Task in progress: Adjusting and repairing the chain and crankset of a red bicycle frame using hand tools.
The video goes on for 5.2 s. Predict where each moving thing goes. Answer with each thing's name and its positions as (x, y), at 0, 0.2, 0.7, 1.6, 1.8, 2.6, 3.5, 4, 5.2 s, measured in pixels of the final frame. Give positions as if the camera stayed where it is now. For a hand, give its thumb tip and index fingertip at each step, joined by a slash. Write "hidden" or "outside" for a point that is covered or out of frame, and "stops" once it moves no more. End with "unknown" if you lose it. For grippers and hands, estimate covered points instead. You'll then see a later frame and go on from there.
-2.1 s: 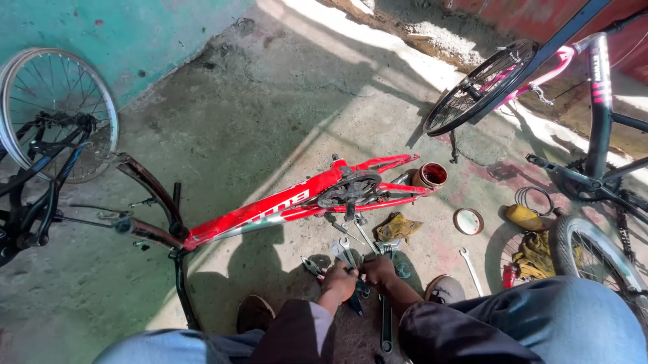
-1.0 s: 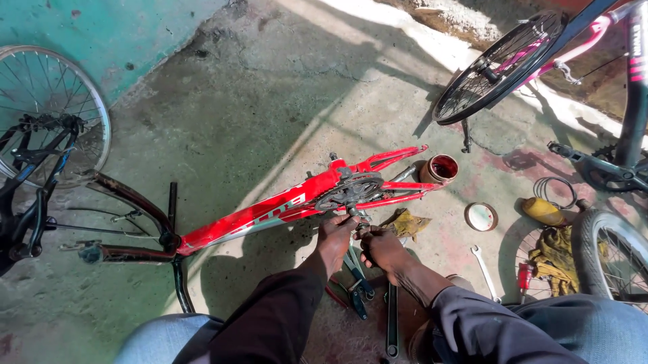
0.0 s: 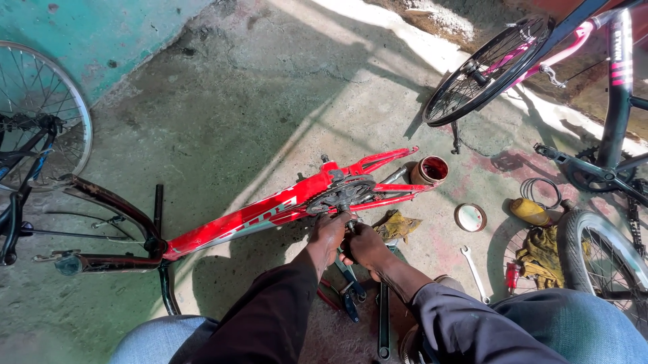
left hand: (350, 211)/(357, 219) (351, 213)/(358, 220) (355, 215)/(360, 220) (360, 210)/(350, 219) (349, 208)/(356, 213) (349, 210)/(357, 219) (351, 204)/(344, 217) (352, 208)/(350, 220) (348, 208)/(355, 214)
right hand: (347, 231)/(344, 234) (354, 230)/(351, 235) (351, 234)/(349, 238) (349, 237)/(352, 245) (346, 240)/(349, 246) (344, 240)/(351, 245) (348, 237)/(351, 246) (347, 236)/(349, 241) (346, 239)/(349, 241)

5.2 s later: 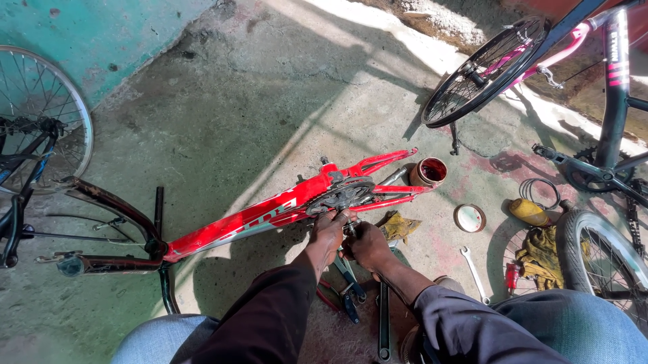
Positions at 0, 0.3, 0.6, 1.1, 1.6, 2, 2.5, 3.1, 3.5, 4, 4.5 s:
left hand: (347, 210)/(354, 216) (352, 210)/(346, 216) (346, 208)/(343, 215) (351, 212)/(343, 217) (351, 213)/(352, 217) (348, 212)/(343, 215) (351, 211)/(346, 217) (351, 206)/(335, 217) (347, 207)/(338, 215) (350, 207)/(335, 217) (350, 213)/(343, 220)

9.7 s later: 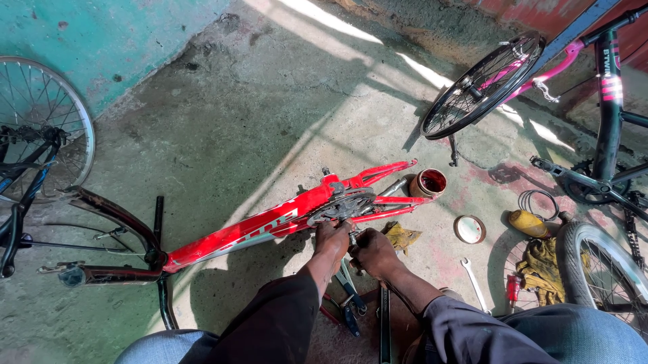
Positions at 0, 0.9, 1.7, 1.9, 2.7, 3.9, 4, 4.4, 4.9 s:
left hand: (350, 220)/(345, 228) (349, 225)/(350, 230) (353, 226)/(348, 230) (358, 221)/(338, 228) (356, 221)/(345, 229) (329, 240)/(330, 240) (325, 241)/(324, 240) (321, 246)/(315, 234) (275, 220)/(275, 223)
right hand: (349, 251)/(354, 247) (352, 248)/(354, 250) (351, 252)/(351, 249) (350, 252)/(353, 251) (350, 251)/(350, 249) (351, 250)/(351, 248) (350, 250)/(351, 249) (357, 251)/(358, 254) (363, 241)/(364, 239)

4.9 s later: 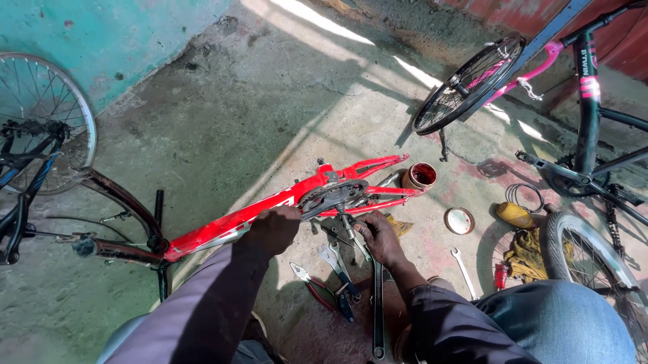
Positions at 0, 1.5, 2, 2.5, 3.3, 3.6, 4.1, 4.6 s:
metal crank puller tool with handle: (349, 221) (347, 213) (338, 223) (327, 220) (349, 205) (354, 214) (331, 222) (348, 208)
left hand: (271, 208)/(272, 211) (306, 215)/(295, 220) (303, 221)/(295, 222) (291, 225)/(292, 230) (317, 218)/(301, 226) (313, 223)/(302, 230) (317, 225)/(303, 229) (303, 223)/(298, 224)
right hand: (356, 226)/(356, 224) (353, 217)/(357, 209) (326, 233)/(325, 232) (314, 223)/(303, 235) (365, 190)/(367, 185) (375, 210)/(370, 217) (317, 233)/(295, 245) (360, 184)/(372, 176)

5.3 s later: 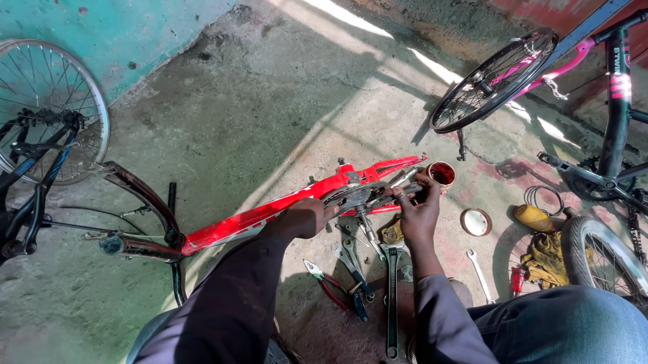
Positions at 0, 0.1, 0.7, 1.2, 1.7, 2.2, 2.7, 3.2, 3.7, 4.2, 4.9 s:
metal crank puller tool with handle: (377, 200) (378, 203) (356, 212) (351, 215) (351, 217) (351, 218) (351, 215) (377, 201) (372, 211) (372, 213) (360, 215)
right hand: (394, 189)/(414, 180) (399, 188)/(422, 181) (352, 222)/(348, 221) (334, 218)/(315, 226) (336, 216)/(321, 228) (332, 222)/(323, 227) (336, 219)/(315, 233) (411, 173)/(404, 174) (389, 204)/(387, 207) (369, 212)/(379, 207) (359, 212)/(335, 219)

